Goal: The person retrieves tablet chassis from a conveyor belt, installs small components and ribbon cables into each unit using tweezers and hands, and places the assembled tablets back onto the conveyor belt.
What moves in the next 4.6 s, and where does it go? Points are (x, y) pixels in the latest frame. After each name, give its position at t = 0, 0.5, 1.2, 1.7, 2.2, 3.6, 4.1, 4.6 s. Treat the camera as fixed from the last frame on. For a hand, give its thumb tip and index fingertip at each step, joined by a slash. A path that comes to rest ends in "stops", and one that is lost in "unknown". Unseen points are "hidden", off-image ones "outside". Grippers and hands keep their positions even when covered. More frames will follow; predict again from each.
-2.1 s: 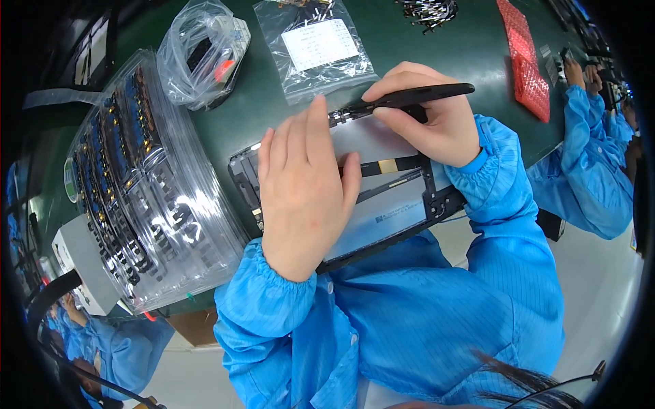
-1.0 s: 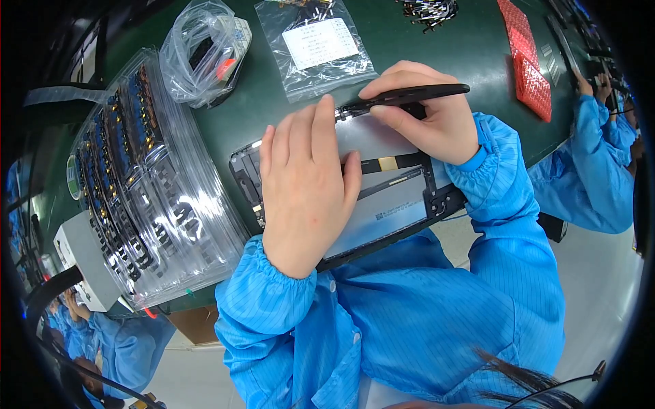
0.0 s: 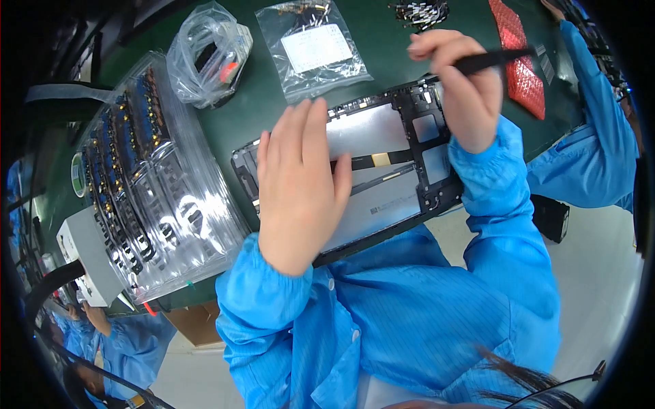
black tweezers: (481, 61) (465, 169) (445, 165) (443, 164) (444, 173) (333, 225) (328, 283) (320, 313)
tablet chassis: (351, 174) (349, 169) (348, 159) (346, 165) stops
black ribbon cable with small circuit board: hidden hidden hidden hidden hidden (315, 291) (294, 305) (296, 306)
left hand: (339, 167)/(325, 115) (300, 257)/(284, 263) unknown
right hand: (437, 81)/(432, 70) (458, 169)/(459, 159) (431, 188)/(450, 134) (429, 186)/(451, 134) (439, 190)/(466, 141) (285, 264)/(267, 253) (300, 289)/(277, 270) (307, 292)/(285, 282)

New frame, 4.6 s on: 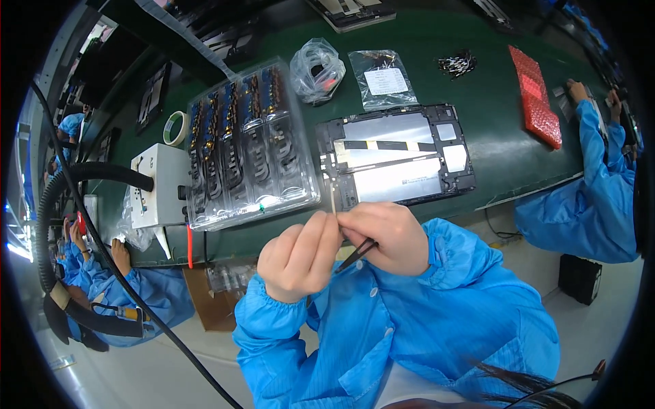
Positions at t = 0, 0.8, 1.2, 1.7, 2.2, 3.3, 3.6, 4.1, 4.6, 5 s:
black tweezers: (357, 254) (388, 242) (390, 238) (403, 216) (397, 242) (514, 151) (407, 132) (401, 152) (469, 114) (470, 112)
black ribbon cable with small circuit board: (341, 237) (362, 237) (357, 226) (349, 213) (341, 219) (473, 124) (388, 112) (395, 113) (435, 118) (437, 115)
left hand: (315, 228)/(325, 216) (226, 285)/(222, 275) (314, 211)/(306, 194) (340, 211)/(331, 205) (322, 219)/(321, 208) (285, 222)/(282, 200) (377, 133)/(376, 105) (378, 139)/(383, 110) (389, 146)/(390, 107) (384, 155)/(391, 123)
right hand: (351, 235)/(338, 213) (364, 238)/(356, 226) (369, 244)/(354, 231) (355, 221)/(350, 204) (352, 232)/(348, 217) (476, 136)/(473, 125) (408, 120)/(403, 111) (406, 132)/(403, 123) (460, 116)/(453, 103) (458, 118)/(455, 107)

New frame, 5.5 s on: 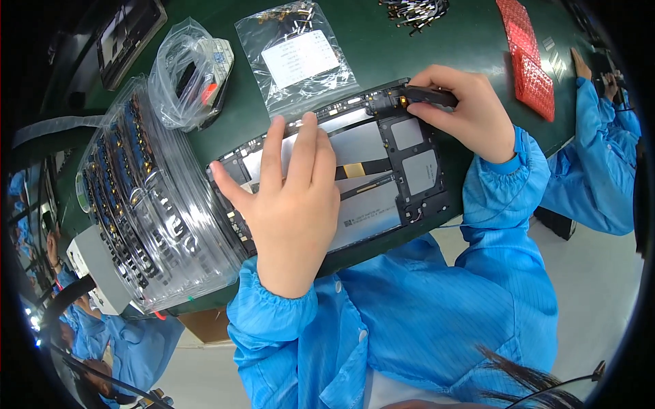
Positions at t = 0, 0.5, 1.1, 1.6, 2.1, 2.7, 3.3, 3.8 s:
black tweezers: (428, 96) (425, 91) (392, 113) (343, 115) (351, 118) (570, 195) (438, 139) (380, 125)
tablet chassis: (333, 178) (334, 174) (332, 182) (325, 189) (341, 208) (509, 283) (471, 260) (354, 187)
left hand: (315, 172)/(320, 142) (331, 169)/(335, 141) (312, 183)/(317, 147) (332, 269)/(356, 234) (363, 253)/(392, 243) (452, 308)/(468, 301) (445, 280)/(495, 291) (408, 224)/(407, 192)
right hand: (419, 106)/(417, 93) (416, 102)/(411, 85) (394, 106)/(360, 84) (356, 111)/(324, 103) (377, 117)/(337, 111) (528, 116)/(568, 70) (520, 64)/outside (401, 117)/(356, 96)

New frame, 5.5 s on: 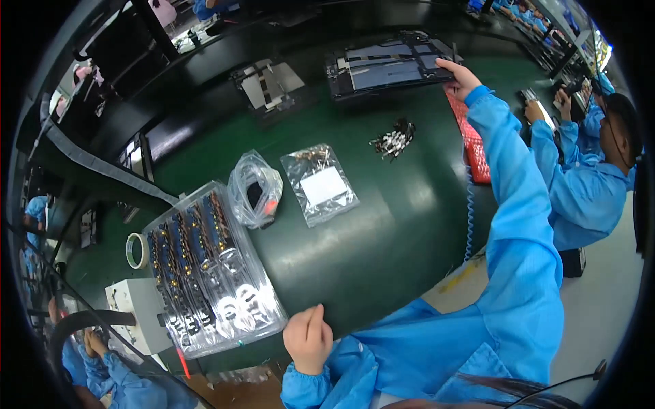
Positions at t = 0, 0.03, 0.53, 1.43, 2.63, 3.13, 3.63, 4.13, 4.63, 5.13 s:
black tweezers: hidden hidden hidden hidden hidden hidden (473, 233) (464, 260) (280, 167) (271, 177)
tablet chassis: (389, 67) (384, 65) (369, 70) (284, 104) stops
black foam pad: (389, 92) (384, 90) (369, 91) (277, 125) stops
tablet chassis: (268, 87) (268, 87) (268, 87) (244, 94) (350, 317) (402, 288) (374, 269) (340, 274) stops
black foam pad: (281, 112) (281, 112) (281, 112) (252, 120) (412, 359) (394, 344) (403, 303) (379, 312) (368, 317) (368, 317)
left hand: (321, 319)/(319, 304) (320, 321)/(320, 306) (323, 331)/(328, 319) (336, 335)/(340, 326) (333, 362)/(344, 321) (363, 342)/(375, 303) (367, 331)/(354, 314) (350, 323)/(347, 309) (342, 327)/(344, 315) (340, 331)/(344, 321)
right hand: (440, 64)/(438, 67) (432, 60)/(431, 64) (404, 65)/(411, 73) (288, 105)/(270, 95) (501, 223)/(478, 173) (454, 219)/(434, 196) (452, 243)/(447, 222) (493, 221)/(446, 255) (265, 184)/(262, 173) (262, 192)/(258, 182)

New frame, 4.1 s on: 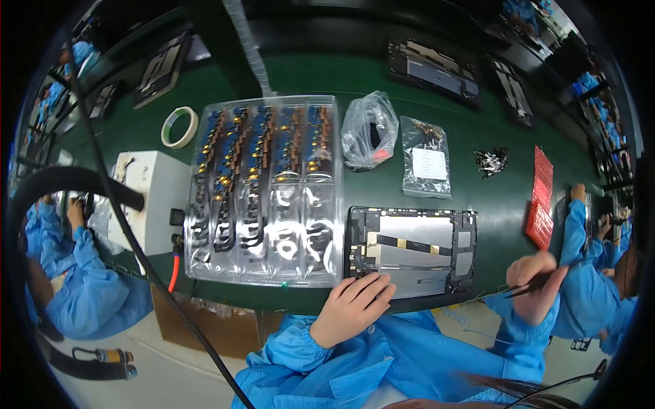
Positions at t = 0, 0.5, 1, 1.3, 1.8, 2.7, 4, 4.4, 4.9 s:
black tweezers: (532, 284) (403, 122) (384, 126) (384, 123) (468, 200) (430, 331) (414, 336) (383, 334) (171, 320)
tiny black ring: hidden hidden hidden hidden (405, 217) hidden hidden (324, 333) hidden
left hand: (382, 303)/(390, 288) (375, 303)/(383, 293) (370, 307)/(379, 299) (369, 306)/(379, 297) (326, 283)/(356, 246) unknown
right hand: (563, 264)/(520, 275) (381, 129)/(381, 117) (369, 135)/(369, 124) (369, 132)/(369, 123) (432, 220)/(425, 200) (398, 338)/(392, 328) (388, 340)/(377, 331) (353, 341)/(341, 330) (168, 338)/(164, 333)

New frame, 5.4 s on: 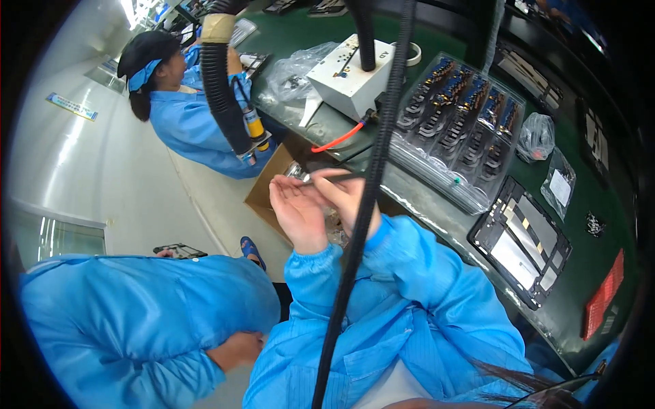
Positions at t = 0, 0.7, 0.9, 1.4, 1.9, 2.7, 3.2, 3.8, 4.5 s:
black tweezers: (338, 178) (567, 233) (560, 229) (558, 235) (557, 234) (559, 276) (555, 304) (537, 323) (529, 309)
left hand: (273, 183)/(280, 175) (538, 215)/(546, 202) (531, 220)/(542, 205) (526, 227)/(540, 207) (525, 229)/(545, 196) (481, 258)/(495, 229) (461, 235)/(465, 222) (454, 98)/(459, 96) (459, 98)/(467, 86)
right hand: (322, 182)/(316, 177) (557, 229)/(557, 221) (548, 225)/(549, 216) (548, 229)/(549, 219) (547, 229)/(550, 218) (561, 282)/(564, 274) (553, 300)/(561, 288) (542, 304)/(547, 297) (521, 287)/(526, 278)

